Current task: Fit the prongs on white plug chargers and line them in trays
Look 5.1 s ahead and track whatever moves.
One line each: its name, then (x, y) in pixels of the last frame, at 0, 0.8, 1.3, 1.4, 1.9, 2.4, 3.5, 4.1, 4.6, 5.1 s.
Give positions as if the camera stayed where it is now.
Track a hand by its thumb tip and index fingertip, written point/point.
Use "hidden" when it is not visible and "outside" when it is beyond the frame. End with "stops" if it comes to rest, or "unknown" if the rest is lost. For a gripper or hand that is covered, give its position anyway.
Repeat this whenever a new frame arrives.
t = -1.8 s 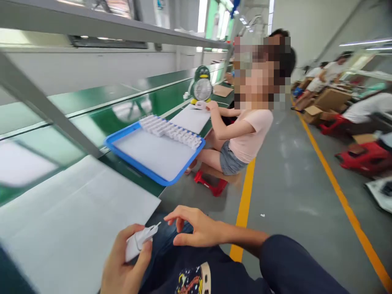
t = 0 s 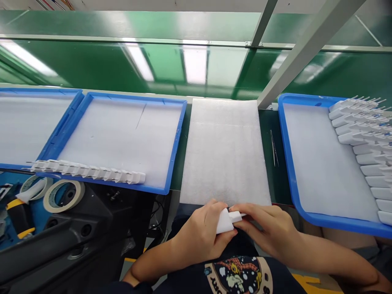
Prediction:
white plug charger: (228, 220) (228, 192) (226, 185) (228, 189) (240, 188) (244, 201) (229, 190) (231, 189) (225, 192) (149, 182)
left hand: (232, 230)/(231, 211) (232, 209)/(230, 186) (247, 210)/(215, 191) (246, 213)/(217, 194) (242, 199)/(239, 185) (254, 220)/(236, 207) (236, 205)/(223, 194) (238, 204)/(224, 193) (221, 194)/(222, 188) (124, 228)/(124, 230)
right hand: (238, 219)/(233, 215) (234, 187)/(234, 180) (237, 204)/(228, 182) (236, 206)/(227, 189) (240, 192)/(242, 187) (250, 228)/(244, 203) (229, 197)/(231, 193) (229, 191)/(237, 196) (226, 202)/(224, 188) (150, 187)/(152, 180)

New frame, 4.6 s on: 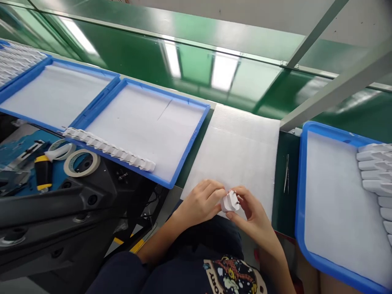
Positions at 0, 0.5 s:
white plug charger: (230, 202) (160, 171)
left hand: (225, 202)/(228, 197) (131, 207)/(131, 208)
right hand: (229, 211)/(230, 198) (159, 176)/(162, 170)

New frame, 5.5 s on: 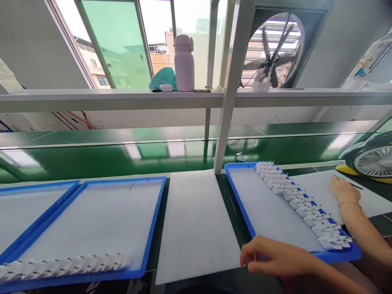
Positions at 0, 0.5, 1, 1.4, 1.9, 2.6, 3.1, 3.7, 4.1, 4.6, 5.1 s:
white plug charger: (240, 157) (232, 156) (232, 154) (205, 220) (202, 235) (200, 225) (200, 225) (202, 230) (203, 236) (201, 243) (202, 235)
right hand: (249, 239)/(245, 235) (234, 157)/(235, 156) (233, 160)/(234, 153) (218, 241)/(222, 224) (222, 230)/(218, 238) (218, 238)/(216, 239) (217, 238)/(213, 236) (216, 246)/(214, 244) (216, 250)/(215, 249) (214, 250)/(215, 241) (211, 259)/(212, 242)

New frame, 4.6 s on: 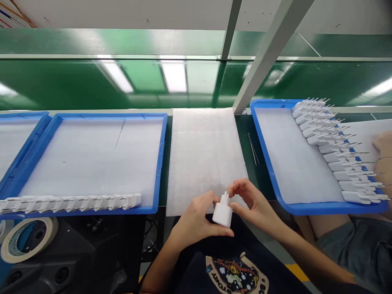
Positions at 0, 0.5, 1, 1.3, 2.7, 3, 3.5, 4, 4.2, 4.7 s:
white plug charger: (223, 212) (224, 203) (230, 201) (229, 200) (130, 216) (128, 222) (134, 216) (132, 213) (133, 213) (132, 219)
white foam sheet: (206, 158) (206, 158) (206, 158) (206, 158) (206, 158) (206, 158) (206, 158) (206, 158) (206, 158) (219, 169)
left hand: (235, 233)/(222, 207) (238, 229)/(221, 200) (229, 215)/(225, 198) (229, 213)/(225, 195) (113, 243)/(110, 239) (131, 233)/(130, 227) (141, 216)/(140, 212) (140, 214)/(141, 212) (140, 214)/(141, 213) (140, 213)/(139, 209)
right hand: (230, 206)/(231, 197) (228, 215)/(229, 200) (233, 211)/(232, 197) (230, 209)/(232, 196) (147, 217)/(132, 201) (150, 203)/(147, 199) (145, 207)/(145, 205) (143, 207)/(140, 207) (145, 205)/(140, 206) (209, 204)/(201, 198)

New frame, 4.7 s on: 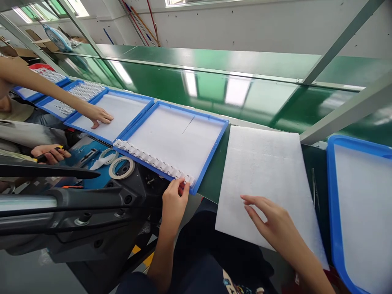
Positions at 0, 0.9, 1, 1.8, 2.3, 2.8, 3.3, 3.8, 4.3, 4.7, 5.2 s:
white foam sheet: (266, 184) (262, 180) (262, 180) (256, 168) stops
left hand: (189, 183)/(187, 180) (188, 183)/(186, 180) (186, 184)/(184, 182) (258, 126)/(260, 124) (255, 120)/(257, 120) (258, 116)/(258, 118) (260, 115)/(259, 117) (261, 115)/(260, 116) (262, 115)/(261, 118) (263, 114)/(262, 115) (262, 114)/(263, 115)
right hand: (248, 207)/(240, 198) (252, 206)/(249, 191) (251, 206)/(248, 190) (261, 122)/(264, 121) (262, 121)/(261, 122) (261, 116)/(262, 117) stops

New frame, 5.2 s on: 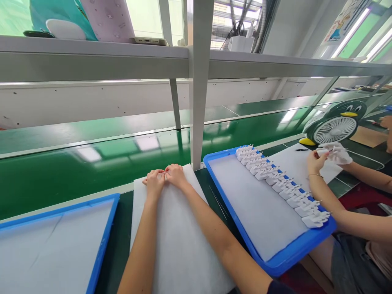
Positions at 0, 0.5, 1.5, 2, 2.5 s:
empty blue tray with foam liner: outside outside (48, 262) (75, 268) (84, 284)
left hand: (163, 174)/(165, 173) (163, 180)/(165, 179) (115, 264)/(99, 267) outside (98, 283)/(90, 292)
right hand: (164, 173)/(166, 172) (170, 178)/(169, 179) (172, 182)/(172, 183) stops

